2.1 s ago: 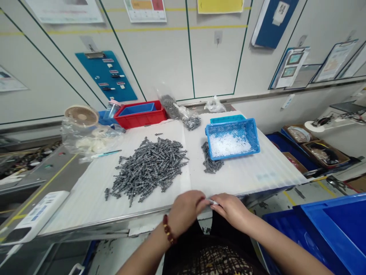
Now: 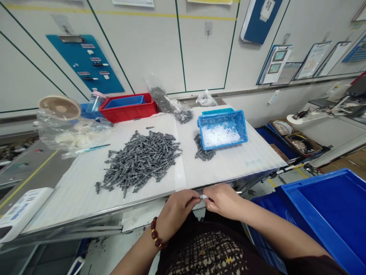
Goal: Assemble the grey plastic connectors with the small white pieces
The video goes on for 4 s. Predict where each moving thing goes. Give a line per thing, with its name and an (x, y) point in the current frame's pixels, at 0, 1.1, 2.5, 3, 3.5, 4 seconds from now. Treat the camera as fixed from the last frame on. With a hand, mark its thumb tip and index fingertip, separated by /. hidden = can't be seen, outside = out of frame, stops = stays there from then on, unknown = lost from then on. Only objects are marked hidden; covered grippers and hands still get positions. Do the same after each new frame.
grey plastic connector: (200, 198) (198, 197) (198, 161) stops
grey plastic connector: hidden hidden hidden (194, 170) (196, 190) (195, 194)
small silver metal tool: (204, 197) (205, 197) (212, 177) (212, 176) (203, 189) (202, 193)
left hand: (199, 197)/(201, 199) (196, 198)/(200, 197) (196, 162)/(198, 161) (192, 170)/(194, 169) (197, 190)/(198, 191) (197, 194)/(198, 194)
right hand: (205, 199)/(209, 201) (201, 199)/(208, 201) (214, 179)/(213, 184) (214, 178)/(213, 183) (206, 192)/(207, 196) (201, 196)/(205, 199)

